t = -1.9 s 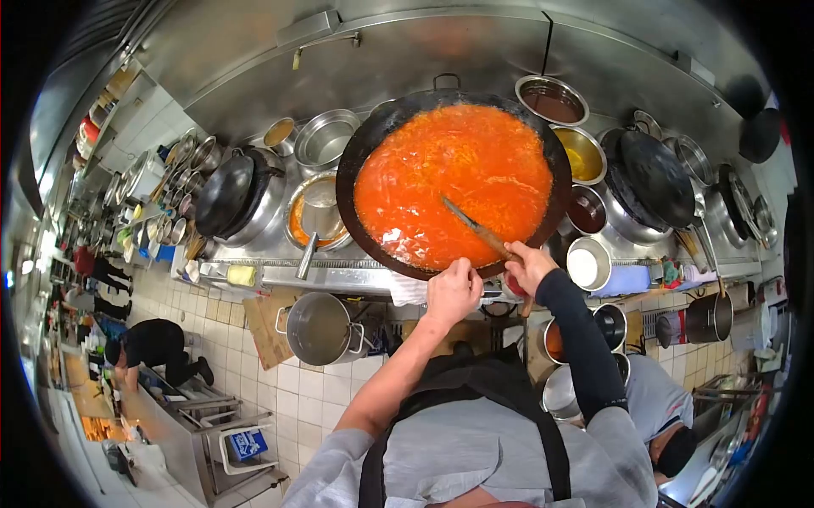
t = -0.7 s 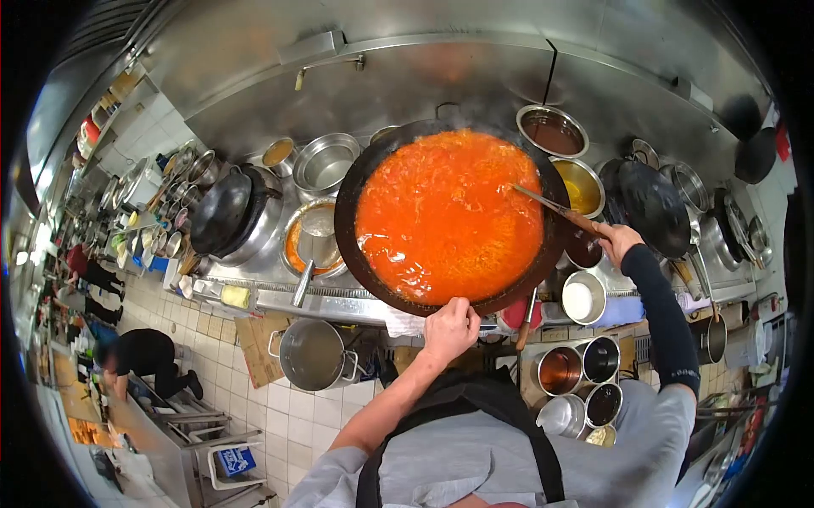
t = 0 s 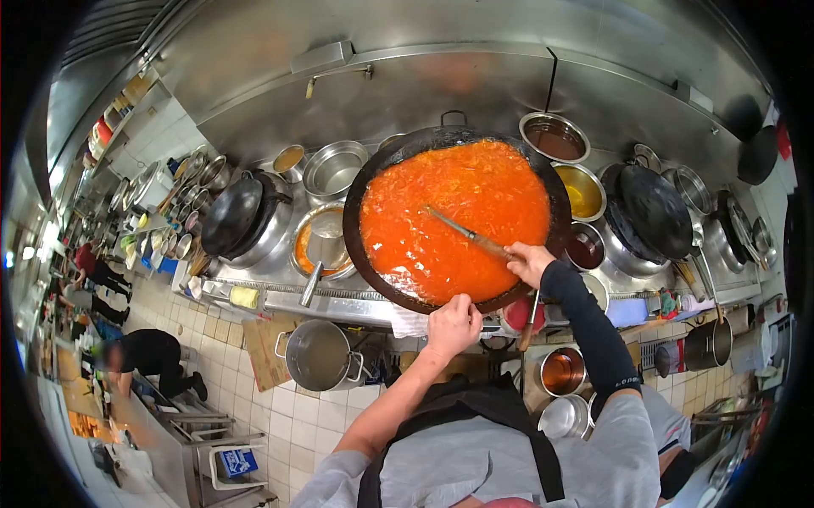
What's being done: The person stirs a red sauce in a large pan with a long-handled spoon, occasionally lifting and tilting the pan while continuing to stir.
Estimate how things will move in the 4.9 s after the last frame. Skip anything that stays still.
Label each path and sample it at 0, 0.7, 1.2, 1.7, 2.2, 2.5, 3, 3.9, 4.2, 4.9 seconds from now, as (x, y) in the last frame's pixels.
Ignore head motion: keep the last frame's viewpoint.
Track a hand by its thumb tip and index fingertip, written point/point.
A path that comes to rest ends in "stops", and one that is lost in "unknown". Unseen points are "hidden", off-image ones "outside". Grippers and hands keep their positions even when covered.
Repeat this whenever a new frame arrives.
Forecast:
long metal spoon with wooden handle: (472, 236) (519, 297) (490, 279) (467, 229) (487, 228) (494, 264) (527, 303) (502, 226) (473, 233) (517, 297)
right hand: (511, 266)/(507, 251) (567, 331)/(562, 309) (529, 313)/(525, 293) (492, 264)/(492, 249) (507, 263)/(508, 247) (519, 298)/(518, 281) (573, 341)/(569, 320) (528, 258)/(527, 241) (504, 266)/(503, 249) (568, 330)/(562, 310)

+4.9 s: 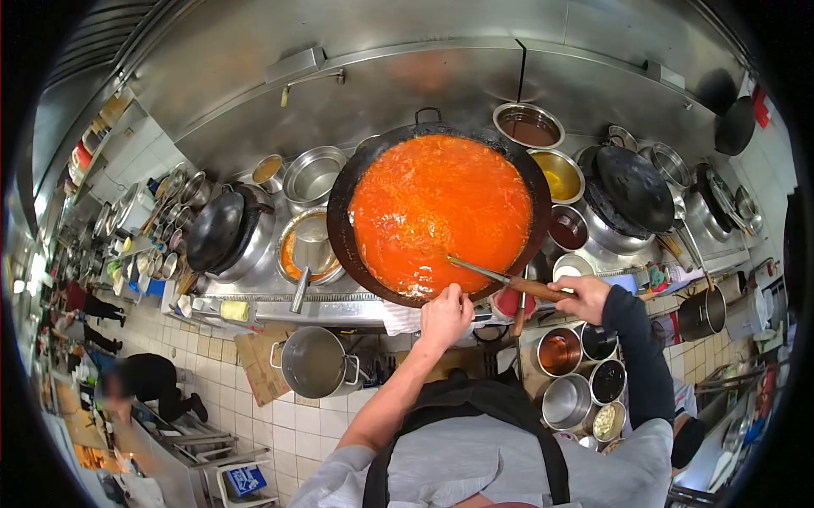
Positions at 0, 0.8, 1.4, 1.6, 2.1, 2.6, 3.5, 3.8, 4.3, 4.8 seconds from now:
long metal spoon with wooden handle: (506, 279) (483, 218) (462, 238) (472, 256) (531, 279) (564, 213) (472, 203) (460, 234) (495, 268) (480, 270)
right hand: (560, 306)/(552, 288) (514, 247)/(511, 230) (496, 263)/(494, 248) (511, 282)/(507, 265) (587, 303)/(580, 284) (614, 241)/(605, 223) (515, 226)/(508, 211) (501, 258)/(494, 241) (545, 291)/(538, 276) (524, 302)/(519, 285)

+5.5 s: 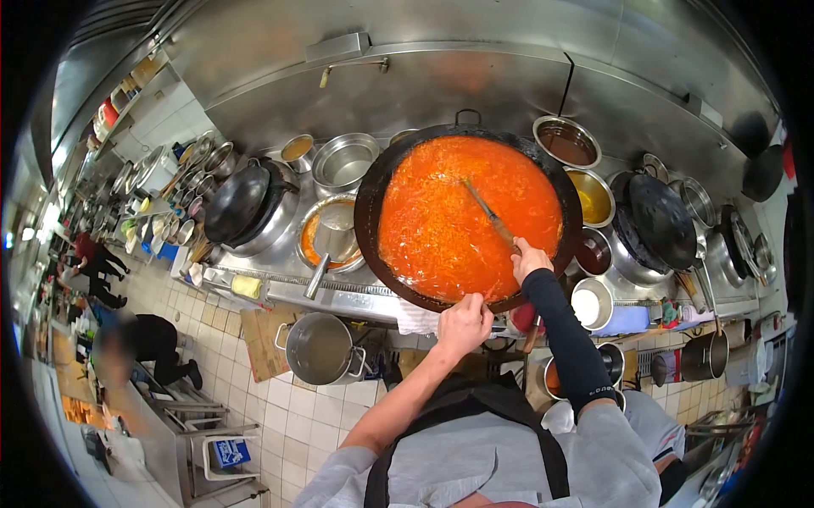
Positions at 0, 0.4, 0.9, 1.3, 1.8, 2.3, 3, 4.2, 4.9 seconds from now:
long metal spoon with wooden handle: (491, 216) (507, 236) (519, 290) (557, 293) (526, 238) (478, 228) (519, 302) (480, 227) (502, 302)
right hand: (515, 257)/(516, 239) (528, 274)/(529, 256) (547, 335)/(547, 317) (603, 332)/(599, 312) (554, 276)/(553, 257) (506, 266)/(506, 249) (560, 340)/(556, 319) (507, 265)/(506, 247) (546, 348)/(537, 321)

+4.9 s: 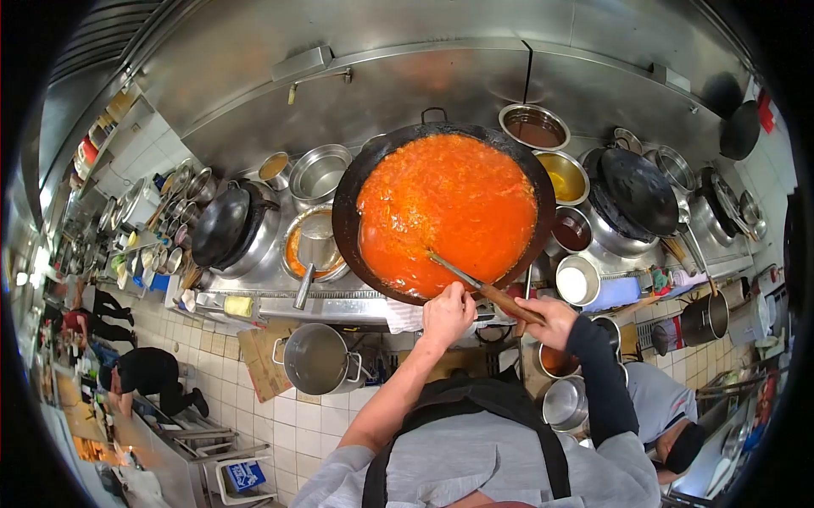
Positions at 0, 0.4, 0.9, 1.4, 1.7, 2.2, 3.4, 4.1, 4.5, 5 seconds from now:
long metal spoon with wooden handle: (481, 286) (503, 281) (473, 242) (460, 207) (468, 216) (489, 259) (506, 250) (464, 198) (471, 202) (485, 260)
right hand: (532, 326)/(519, 301) (560, 322)/(562, 318) (501, 264)/(505, 275) (467, 234)/(475, 235) (470, 260)/(477, 259) (505, 306)/(510, 306) (550, 269)/(549, 285) (485, 208)/(487, 222) (501, 202)/(503, 218) (523, 276)/(523, 291)

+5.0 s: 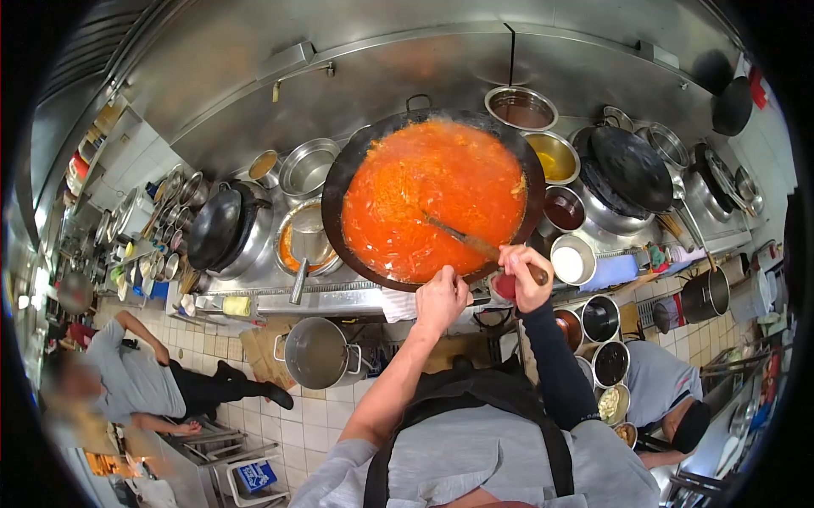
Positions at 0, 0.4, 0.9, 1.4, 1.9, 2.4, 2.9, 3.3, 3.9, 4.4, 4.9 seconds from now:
long metal spoon with wooden handle: (473, 241) (503, 277) (511, 231) (471, 185) (447, 210) (486, 257) (521, 251) (515, 236) (455, 198) (442, 239) (500, 267)
right hand: (512, 256)/(513, 271) (556, 309)/(557, 323) (541, 271)/(543, 279) (495, 206)/(495, 210) (479, 230)/(478, 233) (533, 287)/(531, 290) (560, 295)/(563, 293) (551, 277)/(548, 255) (482, 228)/(482, 213) (479, 269)/(481, 256) (554, 298)/(550, 280)

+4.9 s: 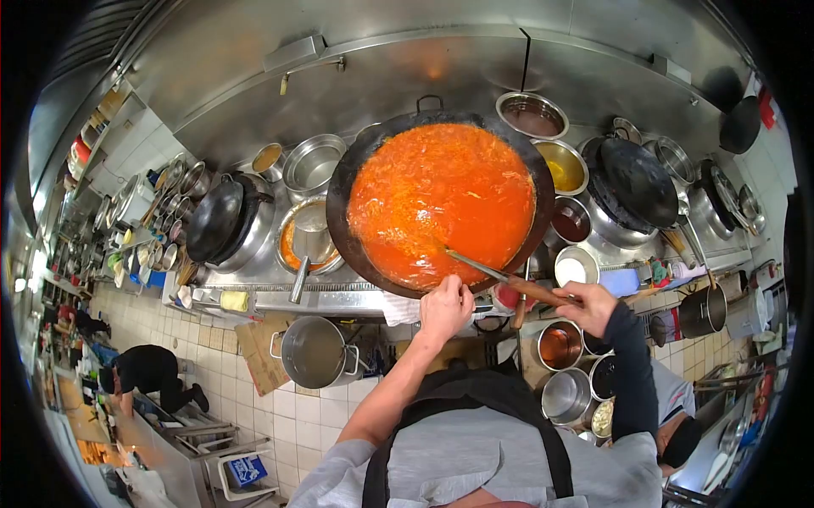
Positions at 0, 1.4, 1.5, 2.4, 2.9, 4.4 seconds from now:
long metal spoon with wooden handle: (507, 279) (464, 210) (457, 220) (539, 235) (492, 194) (507, 218)
right hand: (560, 313)/(557, 295) (502, 238)/(499, 222) (498, 251)/(495, 235) (587, 265)/(584, 250) (527, 224)/(525, 208) (542, 250)/(541, 235)

